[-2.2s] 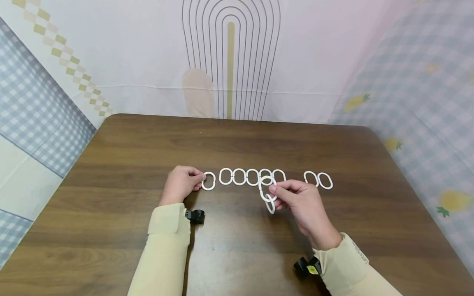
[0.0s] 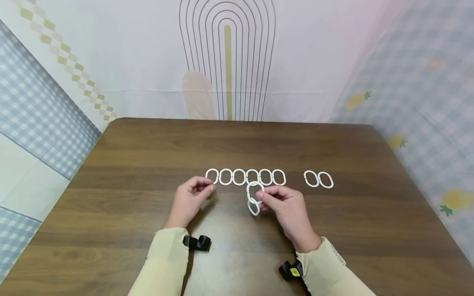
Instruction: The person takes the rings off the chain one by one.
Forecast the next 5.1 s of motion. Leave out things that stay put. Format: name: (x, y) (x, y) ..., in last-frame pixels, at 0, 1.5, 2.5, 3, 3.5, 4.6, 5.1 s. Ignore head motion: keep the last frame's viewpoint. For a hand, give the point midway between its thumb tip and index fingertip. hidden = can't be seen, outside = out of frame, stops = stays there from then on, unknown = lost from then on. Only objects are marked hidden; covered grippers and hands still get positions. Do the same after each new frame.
white oval plastic ring: (256, 192) (256, 196) (256, 200) (268, 190) (280, 185) (290, 175) (293, 177)
white oval plastic ring: (253, 206) (246, 203) stops
left hand: (216, 186) (243, 206) (241, 209) stops
right hand: (259, 194) (260, 196) (261, 198) (272, 189) (283, 183) (295, 176) (299, 180)

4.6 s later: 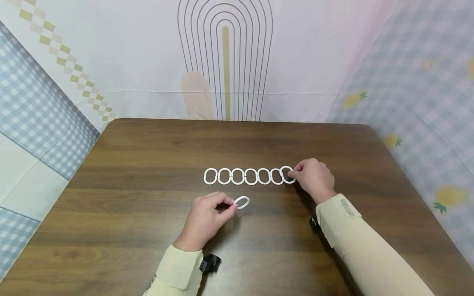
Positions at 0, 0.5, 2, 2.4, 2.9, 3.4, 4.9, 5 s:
white oval plastic ring: (241, 202) (241, 202) (238, 200) (237, 201) (238, 206) (234, 207) (227, 203) (227, 203)
left hand: (237, 206) (237, 206) (234, 204) (233, 203) (235, 201) (233, 199) (228, 194) (228, 194)
right hand: (293, 175) (297, 179) (292, 175) (283, 177) (277, 192) (275, 199) stops

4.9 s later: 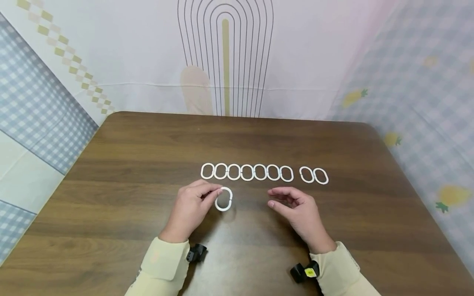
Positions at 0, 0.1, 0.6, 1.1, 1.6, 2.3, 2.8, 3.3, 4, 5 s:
white oval plastic ring: (224, 199) (224, 199) (223, 198) (222, 196) (220, 195) (217, 193) (215, 192) (214, 192) (212, 190) (207, 188)
left hand: (225, 190) (225, 190) (224, 189) (222, 188) (220, 186) (217, 184) (216, 184) (214, 183) (212, 181) (207, 179)

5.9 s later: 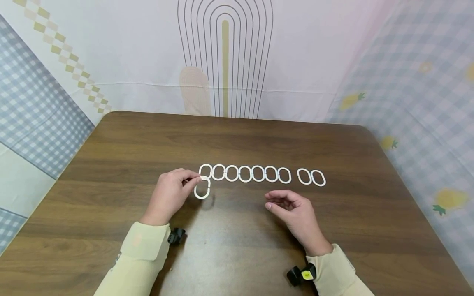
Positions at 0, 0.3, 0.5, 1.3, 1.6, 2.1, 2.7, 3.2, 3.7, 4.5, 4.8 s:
white oval plastic ring: (202, 187) (202, 187) (201, 187) (199, 186) (198, 184) (196, 182) (195, 181) (192, 180) (190, 179) stops
left hand: (203, 178) (202, 178) (202, 178) (199, 177) (200, 175) (196, 174) (195, 173) (192, 172) (191, 171) stops

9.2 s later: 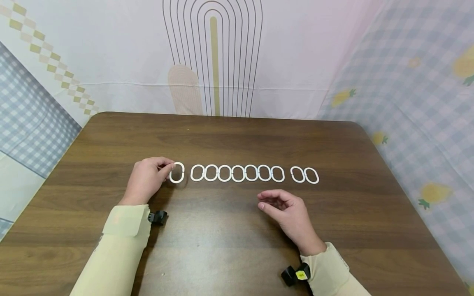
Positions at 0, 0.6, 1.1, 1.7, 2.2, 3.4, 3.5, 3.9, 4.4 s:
white oval plastic ring: (177, 173) (178, 172) (180, 172) (182, 172) (183, 173) (185, 172) stops
left hand: (177, 164) (178, 165) (179, 165) (182, 166) (182, 168) (185, 167) stops

